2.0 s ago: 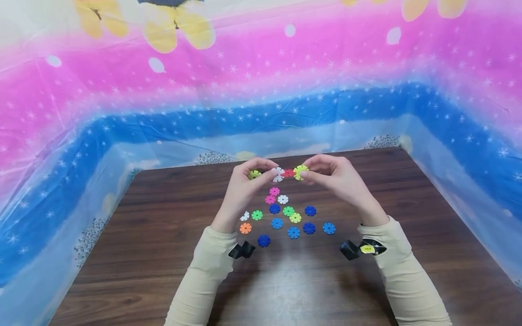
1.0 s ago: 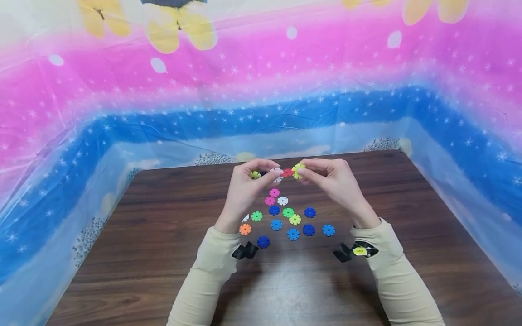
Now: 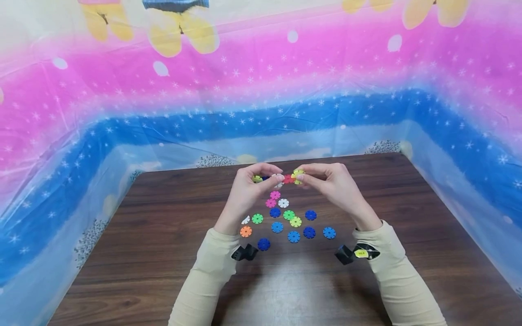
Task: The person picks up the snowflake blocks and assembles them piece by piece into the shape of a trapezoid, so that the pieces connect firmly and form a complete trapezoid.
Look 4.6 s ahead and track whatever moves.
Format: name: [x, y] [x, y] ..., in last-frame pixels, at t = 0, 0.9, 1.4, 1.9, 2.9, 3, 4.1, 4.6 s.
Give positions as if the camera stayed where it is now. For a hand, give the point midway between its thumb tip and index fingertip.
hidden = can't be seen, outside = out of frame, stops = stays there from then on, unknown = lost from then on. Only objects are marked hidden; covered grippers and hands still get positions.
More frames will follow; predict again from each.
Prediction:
multicolored snowflake block chain: [278, 179] [277, 197] [275, 197] [272, 193] [269, 194] [269, 194] [268, 197] [269, 199]
yellow snowflake block: [298, 177] [292, 184] [284, 178] [277, 174] [275, 174] [276, 174] [281, 179] [281, 179]
dark blue snowflake block: [311, 215] [311, 215] [311, 215] [311, 215] [305, 183] [305, 178] [293, 178] [292, 178]
left hand: [276, 173] [281, 186] [277, 181] [271, 176] [268, 177] [269, 177] [274, 180] [274, 178]
right hand: [290, 175] [285, 181] [291, 172] [304, 203] [300, 185] [299, 180] [290, 180] [289, 179]

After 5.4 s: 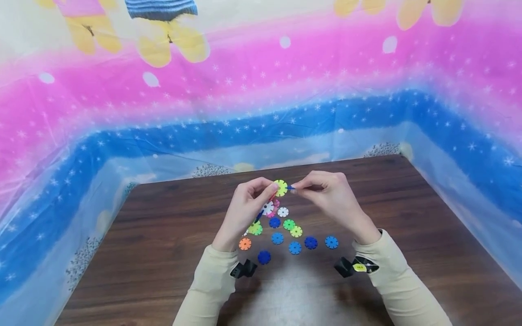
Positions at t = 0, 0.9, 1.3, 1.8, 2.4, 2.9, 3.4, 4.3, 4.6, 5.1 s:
multicolored snowflake block chain: [268, 208] [269, 204] [267, 202] [262, 201] [259, 199] [265, 200] [266, 202] stops
yellow snowflake block: [280, 188] [281, 184] [278, 183] [273, 180] [270, 178] [276, 179] [278, 182] stops
dark blue snowflake block: [290, 188] [290, 184] [291, 182] [284, 178] [281, 177] [288, 179] [289, 181] stops
light blue snowflake block: [332, 242] [332, 242] [332, 242] [332, 242] [332, 242] [329, 242] [324, 200] [307, 181] [306, 181] [301, 181]
left hand: [273, 186] [274, 184] [271, 183] [266, 182] [263, 180] [270, 181] [270, 183] stops
right hand: [288, 188] [286, 186] [293, 182] [311, 198] [317, 237] [320, 241] [317, 198] [303, 177] [302, 177] [298, 177]

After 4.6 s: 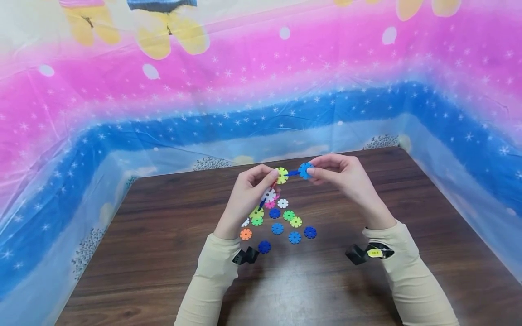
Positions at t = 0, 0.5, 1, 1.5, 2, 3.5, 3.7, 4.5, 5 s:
multicolored snowflake block chain: [270, 195] [270, 194] [265, 194] [262, 196] [260, 207] stops
yellow snowflake block: [281, 176] [281, 174] [276, 174] [272, 177] [265, 189] [257, 198] [259, 199] [256, 193] [258, 194]
dark blue snowflake block: [294, 173] [292, 174] [287, 172] [281, 174] [274, 185] [264, 192] [265, 193] hidden hidden
light blue snowflake block: [306, 171] [301, 172] [296, 170] [289, 172] [283, 181] [267, 185] [269, 186] [272, 188] [275, 187]
dark blue snowflake block: [310, 233] [310, 233] [310, 233] [310, 233] [310, 233] [300, 208] [295, 186] [283, 185] [283, 186]
left hand: [274, 176] [274, 175] [270, 174] [268, 171] [272, 179] [263, 184] [264, 185] [268, 187] [269, 186]
right hand: [302, 168] [298, 169] [293, 168] [288, 169] [281, 178] [292, 207] [288, 183] [277, 179] [276, 180]

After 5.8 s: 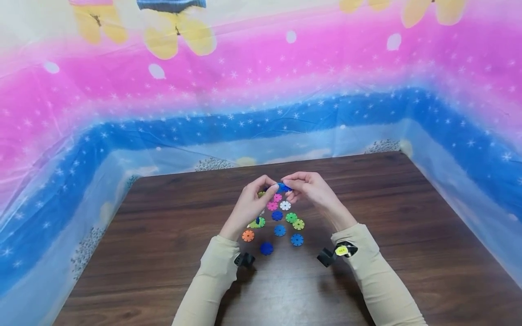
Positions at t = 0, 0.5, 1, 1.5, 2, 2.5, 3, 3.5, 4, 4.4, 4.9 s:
light blue snowflake block: [281, 188] [269, 183] [266, 184] [266, 183] [270, 188] [273, 191] [273, 190] hidden hidden hidden hidden
dark blue snowflake block: [287, 187] [276, 178] [273, 179] [272, 178] [277, 183] [280, 186] [281, 186] [281, 190] [278, 187] stops
green snowflake block: [291, 217] [291, 217] [291, 217] [291, 215] [295, 176] [292, 180] [291, 185] [290, 185] [287, 182] stops
left hand: [273, 186] [265, 185] [261, 185] [261, 183] [268, 184] [270, 188] [270, 187] [270, 189] [269, 185] stops
right hand: [278, 180] [282, 181] [283, 208] [287, 213] [290, 177] [286, 178] [285, 183] [283, 182] [282, 178] stops

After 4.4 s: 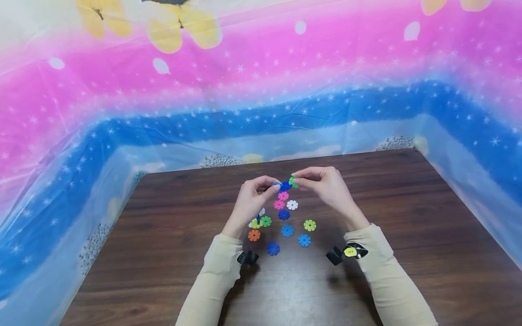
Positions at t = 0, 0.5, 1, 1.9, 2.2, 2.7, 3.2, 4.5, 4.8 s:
multicolored snowflake block chain: [260, 213] [260, 213] [262, 210] [279, 208] [276, 210] [278, 210] [281, 211] [286, 214] [287, 213]
yellow snowflake block: hidden hidden [263, 198] [265, 197] [265, 199] [266, 202] [267, 205] [272, 206] [273, 204]
dark blue snowflake block: [285, 187] [283, 185] [282, 179] [266, 171] [268, 173] [266, 176] [265, 181] [268, 186] [270, 184]
green snowflake block: [294, 182] [290, 181] [290, 174] [266, 162] [269, 164] [266, 167] [265, 172] [266, 177] [268, 176]
yellow snowflake block: [310, 225] [310, 225] [310, 225] [310, 225] [310, 225] [308, 230] [311, 233] [275, 184] [276, 181]
left hand: [275, 184] [274, 183] [272, 180] [261, 171] [263, 172] [261, 174] [260, 177] stops
right hand: [286, 177] [285, 176] [295, 168] [305, 219] [304, 218] [304, 226] [304, 229] [273, 181] [274, 179]

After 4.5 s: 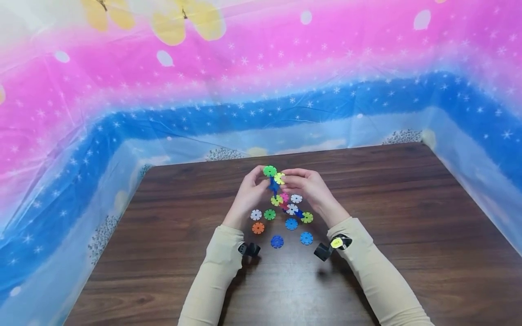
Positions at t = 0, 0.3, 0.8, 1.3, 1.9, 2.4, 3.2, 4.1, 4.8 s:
multicolored snowflake block chain: [290, 208] [291, 207] [292, 208] [296, 195] [277, 177] [295, 159] [300, 150] [299, 168] [298, 179]
yellow snowflake block: [277, 200] [277, 198] [278, 197] [293, 195] [288, 176] [285, 162] [288, 149] [287, 165] [297, 178]
dark blue snowflake block: [275, 191] [276, 191] [278, 190] [288, 188] [285, 176] [283, 167] [284, 156] [282, 170] [290, 180]
light blue snowflake block: [273, 185] [275, 184] [275, 183] [282, 181] [282, 176] [281, 172] [280, 163] [278, 175] [284, 182]
green snowflake block: [270, 171] [272, 170] [272, 169] [277, 169] [272, 176] [277, 187] [269, 180] [267, 189] [269, 191]
yellow snowflake block: [280, 178] [281, 175] [281, 173] [284, 171] [280, 174] [281, 182] [279, 179] [277, 188] [279, 193]
left hand: [268, 175] [268, 172] [269, 168] [270, 172] [268, 174] [273, 175] [269, 175] [266, 184] [270, 187]
right hand: [277, 175] [278, 173] [279, 170] [281, 167] [277, 170] [280, 178] [286, 187] [292, 198] [283, 192]

